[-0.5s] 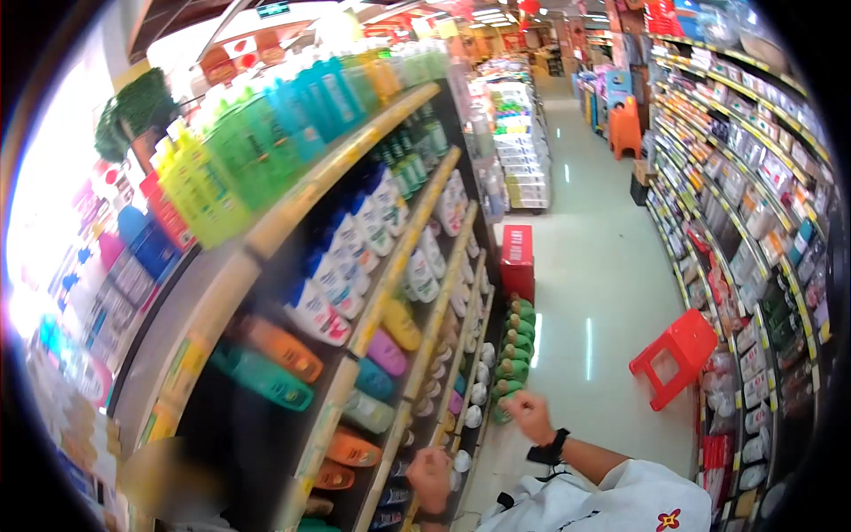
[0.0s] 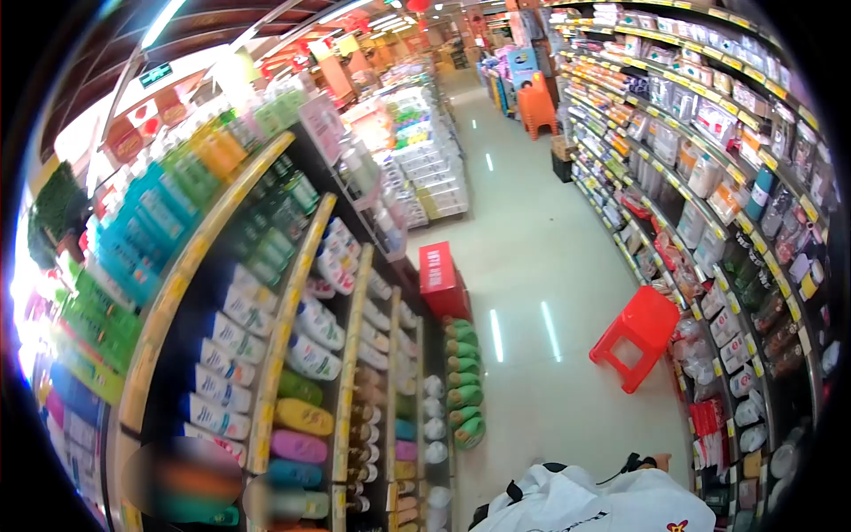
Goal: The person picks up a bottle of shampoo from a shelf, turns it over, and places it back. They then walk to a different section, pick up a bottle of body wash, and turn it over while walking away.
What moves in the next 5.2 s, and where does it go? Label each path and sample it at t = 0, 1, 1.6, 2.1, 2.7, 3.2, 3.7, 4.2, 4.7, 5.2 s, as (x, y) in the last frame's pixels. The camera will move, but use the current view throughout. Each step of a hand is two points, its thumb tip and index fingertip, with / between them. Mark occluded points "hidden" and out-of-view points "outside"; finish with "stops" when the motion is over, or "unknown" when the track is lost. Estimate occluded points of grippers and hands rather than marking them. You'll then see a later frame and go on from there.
left hand: (413, 500)/(419, 504) (422, 385)/(425, 390) (448, 321)/(442, 325) (468, 255)/(465, 259) (501, 193)/(499, 199) (481, 162)/(481, 168) (462, 150)/(462, 153) (457, 139)/(457, 143) (449, 131)/(449, 134) (432, 130)/(433, 132)
right hand: (660, 440)/(654, 447) (649, 363)/(642, 370) (631, 317)/(624, 324) (559, 236)/(562, 244) (527, 197)/(530, 202) (497, 169)/(500, 173) (473, 153)/(478, 157) (455, 147)/(458, 150) (450, 141)/(454, 144) (441, 131)/(440, 133)

